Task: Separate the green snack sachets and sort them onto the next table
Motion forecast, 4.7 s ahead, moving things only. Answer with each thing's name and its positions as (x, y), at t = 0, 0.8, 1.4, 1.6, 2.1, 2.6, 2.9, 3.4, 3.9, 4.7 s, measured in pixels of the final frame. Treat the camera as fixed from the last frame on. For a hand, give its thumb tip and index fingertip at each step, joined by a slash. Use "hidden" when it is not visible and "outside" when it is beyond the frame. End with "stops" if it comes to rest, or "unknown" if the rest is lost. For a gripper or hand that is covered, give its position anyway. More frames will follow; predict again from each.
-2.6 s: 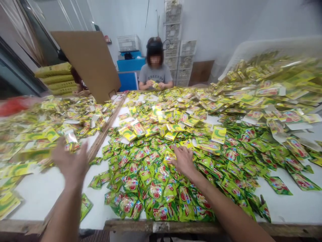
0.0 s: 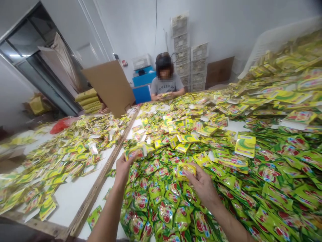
yellow snack box: hidden (167, 179) (169, 186) (172, 187) (172, 184) (168, 184) (166, 182) (156, 184) hidden hidden
right hand: (184, 169)/(183, 165) (186, 172)/(183, 169) (184, 173)/(184, 168) (183, 177)/(182, 174) (182, 174)/(184, 170) (178, 177)/(179, 170) (170, 184)/(171, 172) (169, 180)/(166, 168) (201, 143)/(201, 136) (189, 162)/(191, 156)

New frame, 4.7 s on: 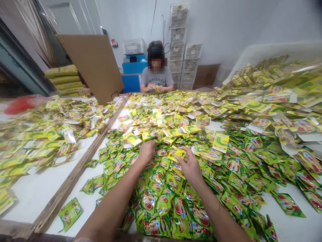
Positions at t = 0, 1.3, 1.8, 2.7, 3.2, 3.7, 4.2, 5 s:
small yellow sachet: (179, 154) (169, 169) (176, 161) (175, 158) (169, 159) (169, 159) (170, 164) (166, 176)
yellow snack box: (132, 138) (132, 138) (136, 132) (138, 157) (153, 178) (155, 180) (157, 183) (158, 189)
left hand: (157, 145)/(158, 147) (172, 167)/(170, 167) (142, 133)/(131, 128) (140, 162)/(142, 153) (153, 173)/(157, 166) (153, 176)/(157, 168) (157, 179)/(160, 172) (157, 181)/(160, 176)
right hand: (176, 155)/(178, 150) (171, 165)/(170, 158) (172, 162)/(173, 157) (170, 160)/(172, 156) (164, 159)/(165, 154) (167, 160)/(168, 155) (165, 164)/(166, 160) (165, 174)/(167, 173)

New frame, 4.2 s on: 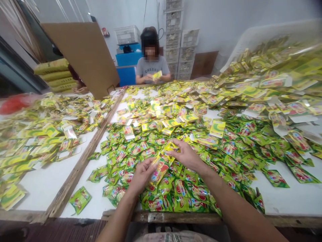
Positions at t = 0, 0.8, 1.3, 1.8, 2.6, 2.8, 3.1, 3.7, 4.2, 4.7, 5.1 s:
small yellow sachet: (170, 151) (167, 162) hidden hidden hidden hidden hidden hidden hidden hidden hidden
yellow snack box: (159, 169) (159, 175) (156, 182) hidden hidden hidden hidden hidden hidden hidden hidden
small yellow sachet: hidden hidden hidden hidden (167, 164) (160, 162) (160, 156) (159, 157) (160, 157) (166, 154) (166, 154)
yellow snack box: (129, 132) (129, 132) (129, 132) (129, 132) (129, 132) (129, 132) (129, 132) (129, 132) (129, 132) (130, 133) (139, 139)
left hand: (158, 164)/(161, 159) (158, 166)/(161, 163) (159, 172)/(161, 165) (93, 142)/(86, 141) (163, 161)/(160, 163) (157, 158)/(153, 161) (148, 152)/(145, 152) (152, 157)/(154, 158) (158, 159)/(156, 157) (125, 135)/(133, 128) (141, 148)/(136, 134)
right hand: (166, 151)/(166, 148) (166, 160)/(168, 160) (155, 174)/(156, 170) (178, 156)/(179, 157) (165, 163)/(166, 154) (160, 159)/(161, 149) (158, 153)/(156, 153) (157, 154)/(161, 157) (157, 158)/(157, 157) (163, 154)/(162, 154) (164, 154)/(164, 153)

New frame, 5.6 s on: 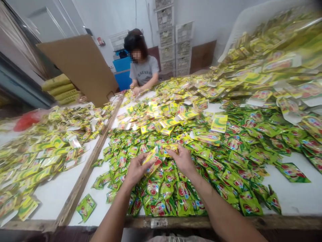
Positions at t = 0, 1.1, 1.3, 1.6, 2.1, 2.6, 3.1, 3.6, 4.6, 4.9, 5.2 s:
small yellow sachet: (170, 149) (161, 154) hidden hidden hidden hidden hidden hidden hidden hidden hidden
yellow snack box: (152, 160) (156, 166) (156, 163) (153, 169) hidden hidden hidden hidden hidden hidden hidden
small yellow sachet: hidden hidden hidden hidden (179, 142) (166, 152) (172, 156) (168, 158) (171, 153) (186, 142) (186, 141)
right hand: (168, 150)/(169, 151) (164, 156)/(162, 154) (159, 160)/(160, 151) (157, 163)/(154, 151) (177, 142)/(178, 135) (165, 153)/(166, 150) (172, 151)/(171, 145) (166, 157)/(169, 151) (165, 156)/(169, 154) (177, 142)/(183, 142) (181, 139)/(184, 141)

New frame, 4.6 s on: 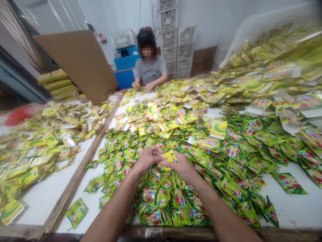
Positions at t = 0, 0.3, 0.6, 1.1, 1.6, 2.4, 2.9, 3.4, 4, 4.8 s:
small yellow sachet: (169, 159) (185, 147) (185, 146) (183, 146) (176, 151) hidden hidden hidden hidden hidden
yellow snack box: hidden hidden (158, 127) (164, 156) (163, 164) (160, 163) (153, 163) hidden hidden hidden
small yellow sachet: hidden hidden hidden hidden hidden hidden hidden hidden (180, 126) (171, 155)
right hand: (163, 161)/(167, 159) (176, 147)/(182, 147) (179, 144)/(182, 146) (176, 145)/(179, 143) (171, 153)/(172, 149) (167, 152)/(165, 157) (157, 166)/(154, 164) (184, 130)/(183, 126) (180, 128)/(178, 129) (170, 153)/(169, 146)

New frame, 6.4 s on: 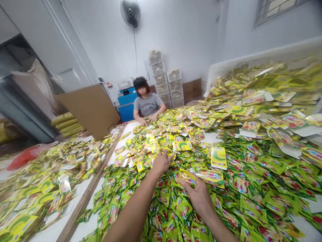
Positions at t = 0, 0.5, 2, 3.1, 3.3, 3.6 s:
small yellow sachet: (187, 177) (180, 182) (167, 192) hidden hidden hidden
yellow snack box: (166, 151) (154, 189) (161, 209) hidden hidden hidden
yellow snack box: (208, 175) (208, 175) (208, 175) (199, 175) (188, 171) (153, 190)
left hand: (173, 154)/(168, 152) (158, 197)/(149, 173) (161, 202)/(159, 199) unknown
right hand: (182, 178)/(185, 171) (176, 183)/(178, 177) (168, 195)/(170, 195) (207, 183)/(201, 171) (194, 178)/(189, 172) (162, 179)/(160, 178)

